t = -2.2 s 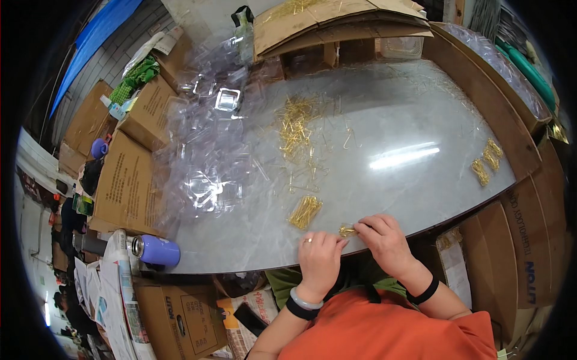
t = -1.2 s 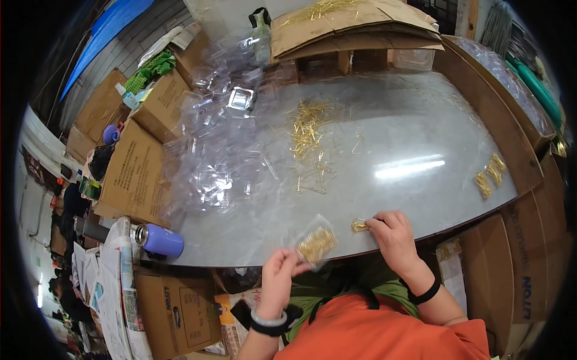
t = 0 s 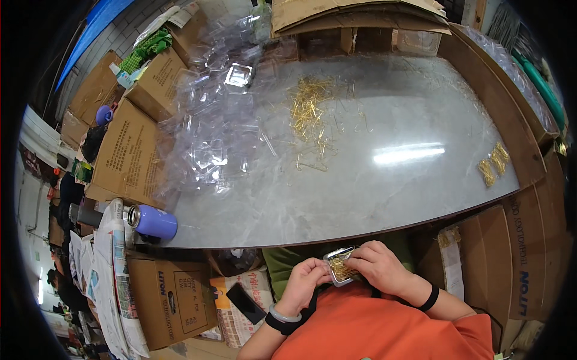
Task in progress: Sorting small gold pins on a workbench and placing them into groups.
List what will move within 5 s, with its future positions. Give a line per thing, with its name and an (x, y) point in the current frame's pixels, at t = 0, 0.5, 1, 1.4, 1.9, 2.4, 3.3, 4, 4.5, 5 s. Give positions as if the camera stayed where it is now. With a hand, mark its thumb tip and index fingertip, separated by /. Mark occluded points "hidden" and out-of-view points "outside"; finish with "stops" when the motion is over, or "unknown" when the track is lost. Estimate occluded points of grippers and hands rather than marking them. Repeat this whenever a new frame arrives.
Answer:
clear plastic tray of gold pins: (343, 266) (340, 219) (357, 213) (359, 211) (354, 207) (349, 212) (355, 207) (362, 208) (454, 186) (470, 171)
left hand: (324, 266)/(328, 266) (325, 219)/(326, 216) (345, 225)/(342, 202) (348, 225)/(345, 202) (348, 223)/(341, 200) (345, 227)/(340, 200) (354, 230)/(343, 202) (362, 229)/(356, 199) (357, 232)/(352, 201) (351, 229)/(344, 199)
right hand: (358, 270)/(347, 261) (352, 224)/(346, 214) (361, 232)/(372, 201) (367, 223)/(376, 194) (356, 202)/(362, 185) (345, 224)/(352, 190) (352, 216)/(364, 184) (354, 219)/(366, 189) (441, 191)/(467, 183) (458, 171)/(478, 165)

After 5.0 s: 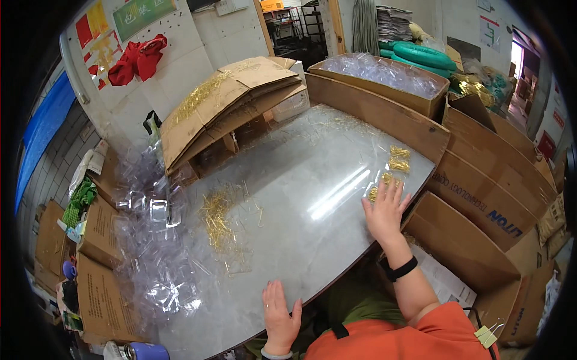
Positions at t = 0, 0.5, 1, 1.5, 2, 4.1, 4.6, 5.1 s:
bunch of loose gold pins: hidden (341, 123) (337, 169) (314, 214) (306, 201) (306, 229) stops
left hand: (298, 301)/(278, 283) (283, 307)/(262, 292) (286, 316)/(263, 297) (290, 323)/(269, 304) (290, 321)/(270, 304) (293, 310)/(273, 298) (292, 310)/(273, 298) (294, 303)/(273, 292)
right hand: (367, 201)/(383, 183) (379, 140)/(371, 132) (344, 163)/(336, 162) (350, 128)/(342, 121) (303, 179)/(294, 178) (288, 176)/(284, 166) (259, 163)/(259, 151) (270, 188)/(267, 183)

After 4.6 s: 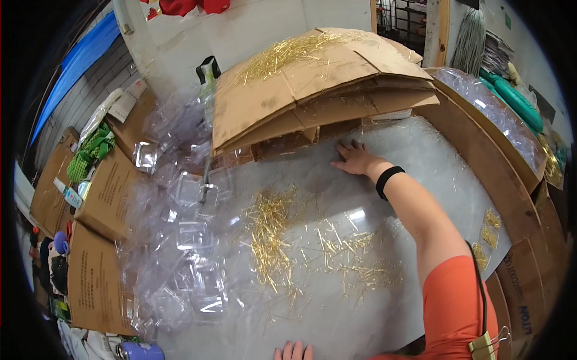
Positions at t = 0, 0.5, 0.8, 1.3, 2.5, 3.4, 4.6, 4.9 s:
empty clear plastic tray: hidden hidden hidden (342, 320) (325, 352) (327, 352) (336, 356) (334, 350)
left hand: outside/(310, 347) (331, 356)/(313, 343) (326, 353)/(310, 342) (334, 352)/(318, 339) outside/(325, 356) (329, 359)/(327, 356) outside/(326, 358) outside
right hand: (334, 164)/(337, 147) (346, 209)/(343, 199) (331, 203)/(329, 199) (353, 331)/(351, 324) (343, 347)/(346, 345) (343, 354)/(347, 351) (340, 351)/(331, 347) (339, 330)/(329, 325)

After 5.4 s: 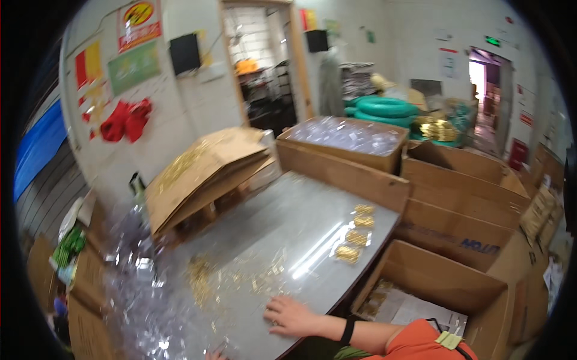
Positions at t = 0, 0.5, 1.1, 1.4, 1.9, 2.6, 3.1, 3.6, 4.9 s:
bunch of loose gold pins: (268, 284) (268, 284) (268, 284) (268, 284) (268, 284) (268, 284) (268, 284) (268, 284) (272, 328)
empty clear plastic tray: hidden hidden (266, 352) (266, 351) (265, 351) (265, 345) (266, 347) (266, 348) (217, 349)
left hand: outside/(225, 358) outside/(259, 357) outside/(269, 355) (273, 359)/(269, 353) (272, 359)/(269, 354) (274, 359)/(270, 354) (274, 359)/(269, 354) (274, 359)/(269, 355) (284, 339)/(262, 324)
right hand: (273, 330)/(267, 313) (258, 342)/(250, 333) (271, 346)/(265, 341) (277, 346)/(277, 341) (274, 343)/(276, 341) (280, 337)/(276, 333) (275, 335)/(272, 333) (272, 345)/(258, 342) (287, 338)/(274, 319)

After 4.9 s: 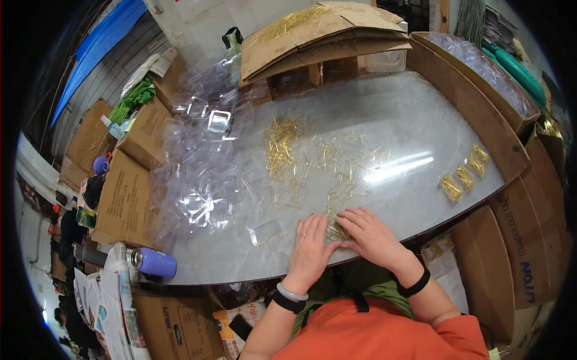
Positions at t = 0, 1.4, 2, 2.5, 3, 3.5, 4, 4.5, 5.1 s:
left hand: (338, 245)/(325, 217) (338, 252)/(326, 221) (336, 252)/(325, 230) (329, 252)/(315, 227) (339, 254)/(320, 221) (341, 252)/(334, 230) (341, 252)/(333, 225) stops
right hand: (342, 245)/(341, 217) (346, 231)/(341, 216) (344, 253)/(341, 225) (348, 252)/(343, 229) (353, 245)/(350, 225) (348, 244)/(343, 221) (349, 248)/(342, 218) (368, 233)/(365, 218) (338, 243)/(336, 210)

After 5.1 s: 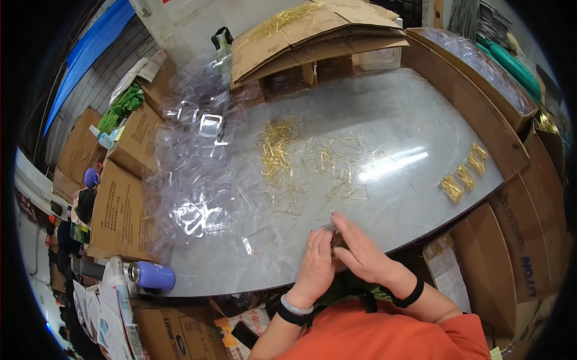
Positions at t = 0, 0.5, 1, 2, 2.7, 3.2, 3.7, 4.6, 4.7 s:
bunch of loose gold pins: (338, 241) (338, 247) (323, 258) (329, 247) (348, 245) (346, 244) (341, 254) stops
left hand: (339, 254)/(331, 231) (340, 258)/(332, 232) (318, 275)/(306, 250) (322, 260)/(315, 234) (347, 261)/(332, 226) (342, 259)/(339, 235) (338, 261)/(336, 233) (338, 264)/(336, 238) (338, 263)/(336, 238)
right hand: (340, 250)/(337, 216) (347, 261)/(339, 233) (331, 271)/(317, 240) (339, 257)/(331, 233) (366, 254)/(365, 222) (363, 245)/(357, 232) (347, 261)/(342, 238) (382, 217)/(393, 184) (359, 242)/(356, 211)

